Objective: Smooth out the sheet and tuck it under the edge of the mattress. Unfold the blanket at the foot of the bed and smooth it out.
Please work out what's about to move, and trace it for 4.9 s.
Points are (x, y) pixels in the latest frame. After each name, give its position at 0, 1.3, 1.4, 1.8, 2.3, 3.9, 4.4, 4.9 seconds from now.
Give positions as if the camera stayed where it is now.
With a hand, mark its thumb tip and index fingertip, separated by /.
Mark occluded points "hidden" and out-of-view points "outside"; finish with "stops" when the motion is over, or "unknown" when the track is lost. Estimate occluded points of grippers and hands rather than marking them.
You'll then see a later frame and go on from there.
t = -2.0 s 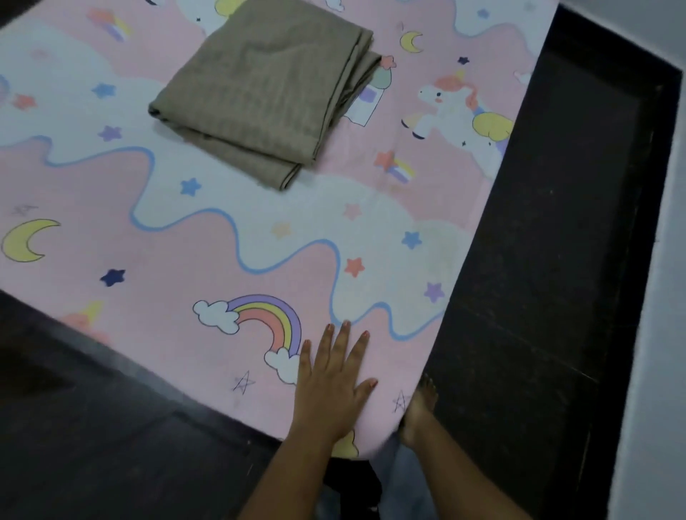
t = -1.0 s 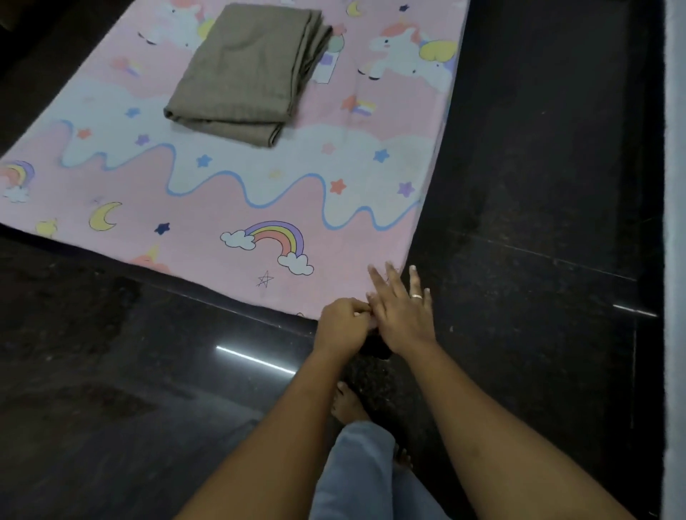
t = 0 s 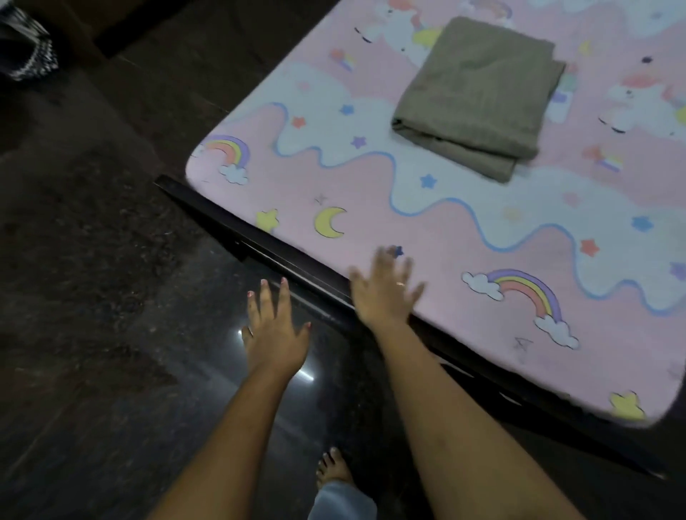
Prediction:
olive-beige striped blanket: (480, 97) (480, 97) (483, 94) (472, 78) (385, 21) hidden hidden hidden
left hand: (308, 318)/(279, 276) (350, 131)/(344, 104) (366, 125)/(360, 98) (356, 113)/(359, 94) outside unknown
right hand: (353, 268)/(379, 250) (437, 116)/(459, 132) (475, 130)/(498, 155) (462, 40)/(482, 51) outside/(290, 6) unknown

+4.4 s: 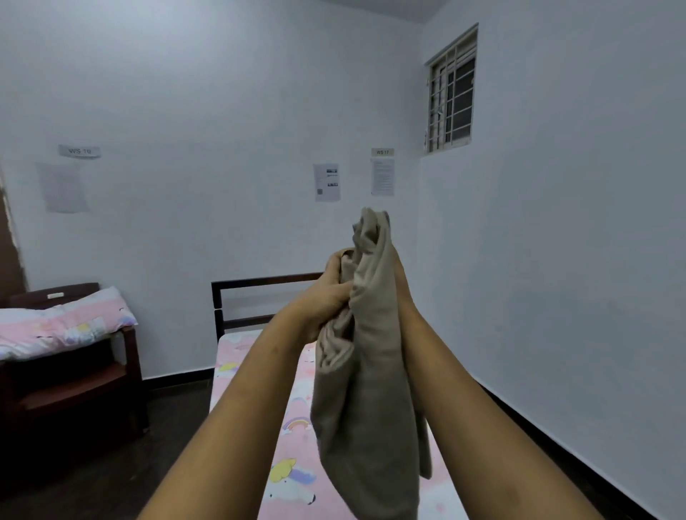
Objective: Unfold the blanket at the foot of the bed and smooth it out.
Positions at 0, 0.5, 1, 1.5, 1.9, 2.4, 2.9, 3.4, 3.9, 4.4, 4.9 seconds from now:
olive-beige striped blanket: (370, 381) (408, 482) (340, 513) outside outside outside (270, 438) (262, 451) (217, 418) (96, 464) outside
left hand: (372, 280)/(362, 256) (392, 306)/(390, 326) (296, 301)/(278, 320) (133, 380)/(92, 363) outside (69, 335)/(46, 339) (217, 278)/(204, 281) (288, 313)/(285, 325) (250, 314)/(281, 321) (177, 382)/(189, 405) (77, 364)/(66, 370)

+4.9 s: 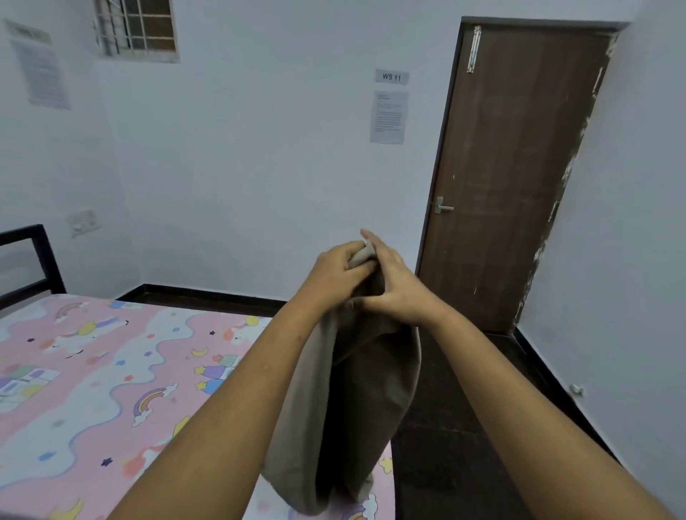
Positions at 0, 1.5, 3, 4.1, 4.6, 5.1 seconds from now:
olive-beige striped blanket: (343, 397) (234, 361) (254, 337) (238, 352) (241, 416) (282, 359)
left hand: (375, 258)/(378, 262) (263, 260)/(254, 256) (168, 224)/(181, 218) (155, 226)/(159, 216) (218, 345)/(225, 344) (267, 276)/(269, 274)
right hand: (352, 299)/(356, 232) (265, 277)/(271, 266) (351, 263)/(345, 245) (381, 266)/(368, 245) (299, 401)/(323, 376) (335, 308)/(327, 306)

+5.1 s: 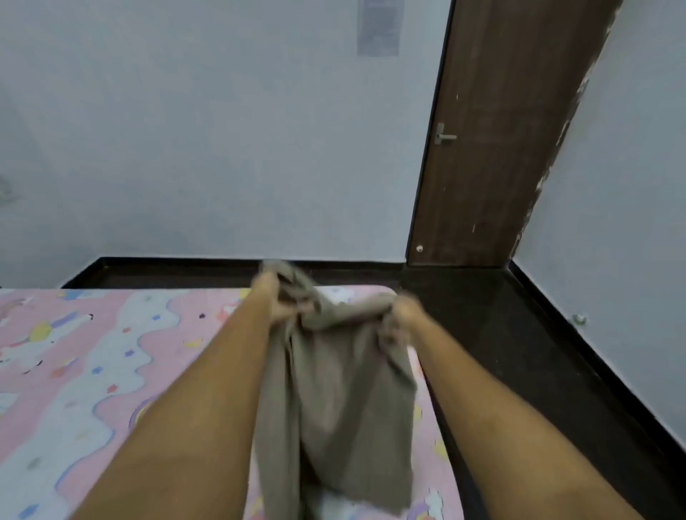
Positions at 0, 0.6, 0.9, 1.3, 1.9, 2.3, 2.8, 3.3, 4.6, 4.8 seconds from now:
olive-beige striped blanket: (334, 391) (337, 326) (341, 430) (322, 341) (323, 424) (328, 437) (333, 479) outside (317, 458) (317, 458)
left hand: (290, 274)/(295, 274) (266, 313)/(266, 317) (239, 477)/(235, 464) (218, 280)/(223, 272) (164, 516)/(181, 510) outside outside outside outside outside
right hand: (388, 304)/(375, 303) (436, 338)/(424, 328) (422, 464)/(425, 440) (392, 276)/(387, 265) outside/(397, 507) outside outside outside outside outside

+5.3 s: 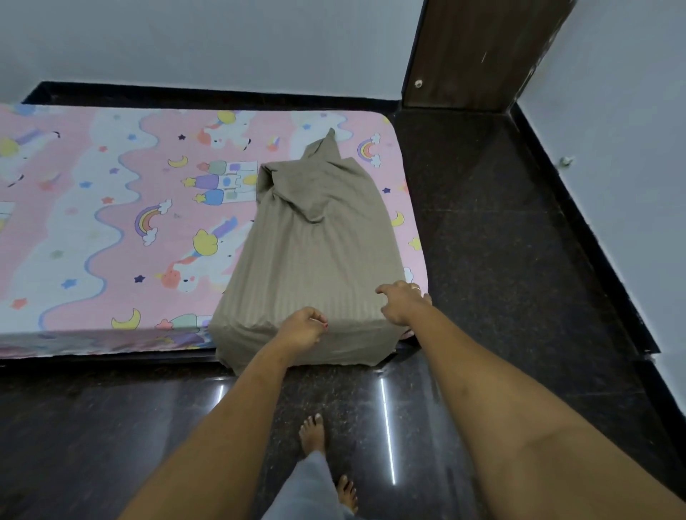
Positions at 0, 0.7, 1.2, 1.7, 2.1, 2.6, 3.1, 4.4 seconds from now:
left hand: (323, 326)/(325, 326) (372, 197)/(374, 191) (412, 178)/(414, 171) (432, 151)/(431, 148) (401, 125)/(387, 127) (393, 77)/(379, 78) (385, 56)/(371, 63) (315, 53)/(310, 68)
right hand: (393, 306)/(377, 287) (410, 193)/(400, 180) (442, 166)/(426, 159) (455, 132)/(437, 127) (430, 102)/(413, 97) (413, 67)/(398, 64) (400, 32)/(386, 33) (299, 29)/(290, 39)

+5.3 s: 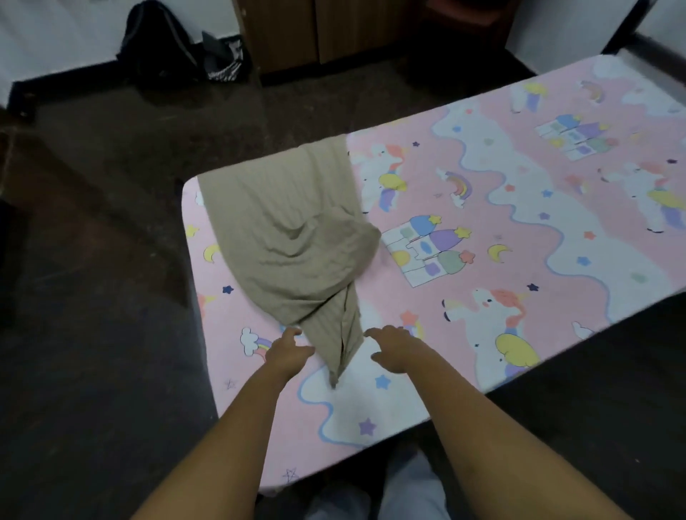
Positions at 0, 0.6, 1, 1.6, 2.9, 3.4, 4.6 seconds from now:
olive-beige striped blanket: (295, 236) (299, 233) (302, 237) (315, 265) (345, 462) (363, 455) (356, 344)
left hand: (314, 348)/(300, 333) (318, 340)/(316, 337) (299, 300)/(313, 310) (340, 336)/(357, 341) outside outside (403, 402)/(379, 379)
right hand: (373, 350)/(367, 331) (328, 307)/(359, 288) (339, 300)/(331, 277) (361, 318)/(349, 341) (478, 452)/(473, 444) (493, 514)/(494, 484) (427, 370)/(428, 359)

